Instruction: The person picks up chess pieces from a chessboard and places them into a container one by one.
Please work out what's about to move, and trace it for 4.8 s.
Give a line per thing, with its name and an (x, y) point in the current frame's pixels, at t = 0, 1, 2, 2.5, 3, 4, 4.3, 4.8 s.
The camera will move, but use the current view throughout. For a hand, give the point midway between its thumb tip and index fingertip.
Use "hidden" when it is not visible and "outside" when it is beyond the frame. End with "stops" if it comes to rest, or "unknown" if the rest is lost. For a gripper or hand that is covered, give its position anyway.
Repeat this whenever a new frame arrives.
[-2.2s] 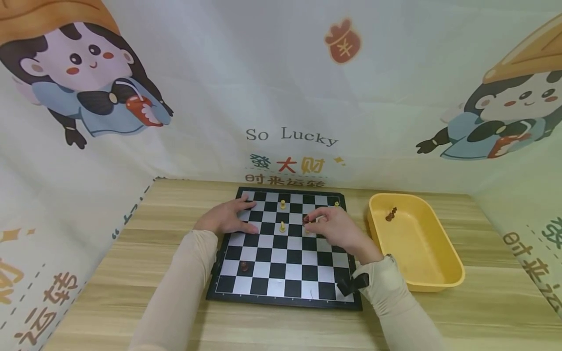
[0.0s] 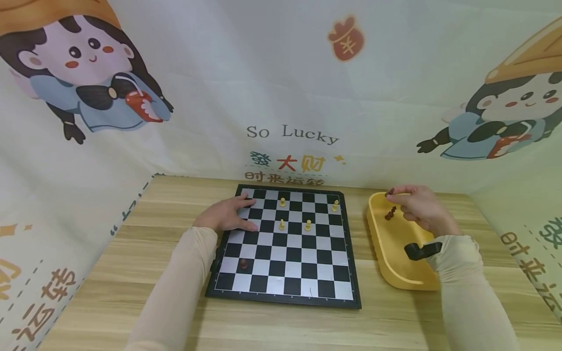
dark brown chess pawn: (390, 192) (387, 199) (385, 206) (383, 209) (381, 212) stops
right hand: (373, 195) (370, 199) (369, 208) (368, 210) (369, 210) (369, 198) (358, 195) (331, 200)

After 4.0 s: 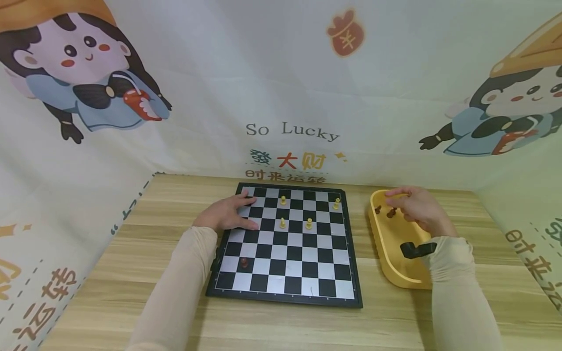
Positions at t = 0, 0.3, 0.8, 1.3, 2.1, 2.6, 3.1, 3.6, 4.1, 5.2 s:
right hand: (370, 196) (359, 193) (331, 198) (306, 209) (273, 230) (253, 248) (242, 256) stops

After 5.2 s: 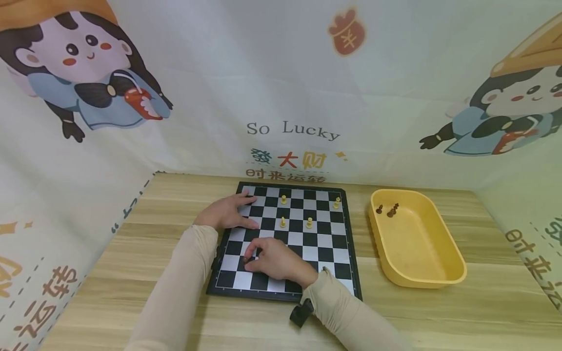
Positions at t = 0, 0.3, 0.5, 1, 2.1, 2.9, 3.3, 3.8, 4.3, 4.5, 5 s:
dark brown chess pawn: (246, 261) (247, 260) (253, 254) (279, 231) (331, 203) (362, 192) (378, 189) (389, 187) (397, 193) (394, 195) (385, 205)
right hand: (242, 258) (244, 257) (248, 251) (271, 231) (319, 204) (347, 195) (362, 193) (372, 190) (380, 194) (377, 197) (371, 206)

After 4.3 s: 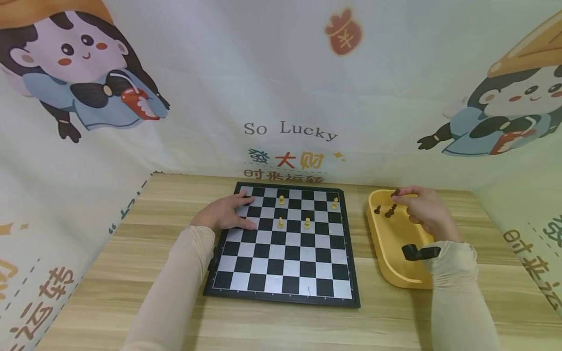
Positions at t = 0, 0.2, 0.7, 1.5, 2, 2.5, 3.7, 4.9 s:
dark brown chess pawn: (395, 193) (392, 196) (383, 206) (382, 210) (381, 212) (377, 215) stops
right hand: (378, 194) (375, 197) (369, 207) (369, 213) (368, 211) (368, 207) (315, 203) (301, 214)

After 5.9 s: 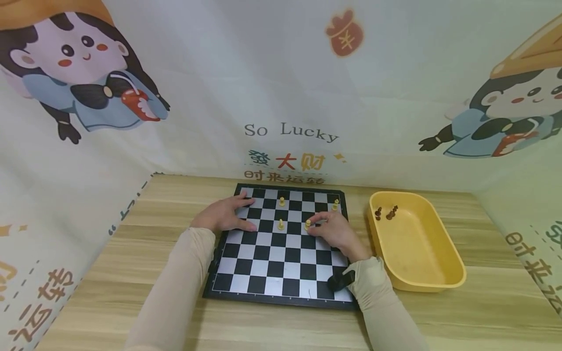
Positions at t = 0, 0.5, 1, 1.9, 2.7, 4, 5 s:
pale yellow chess piece: (308, 225) (308, 225) (308, 224) (315, 214) (344, 200) (397, 195) (388, 218)
right hand: (299, 224) (299, 224) (300, 223) (306, 214) (333, 202) (380, 197) (373, 221)

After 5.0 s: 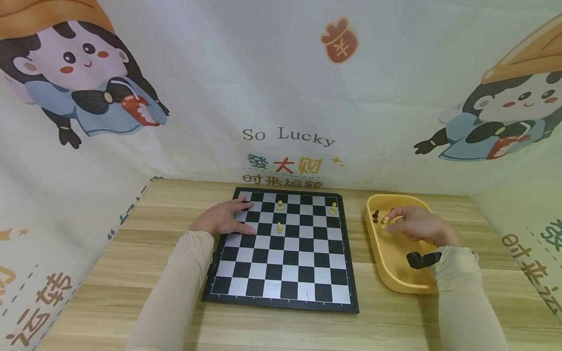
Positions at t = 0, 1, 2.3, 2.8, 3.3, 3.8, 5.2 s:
pale yellow chess piece: (385, 220) (381, 228) (380, 235) stops
right hand: (371, 224) (367, 231) (370, 227) (368, 213) (350, 206) (326, 204) (274, 217)

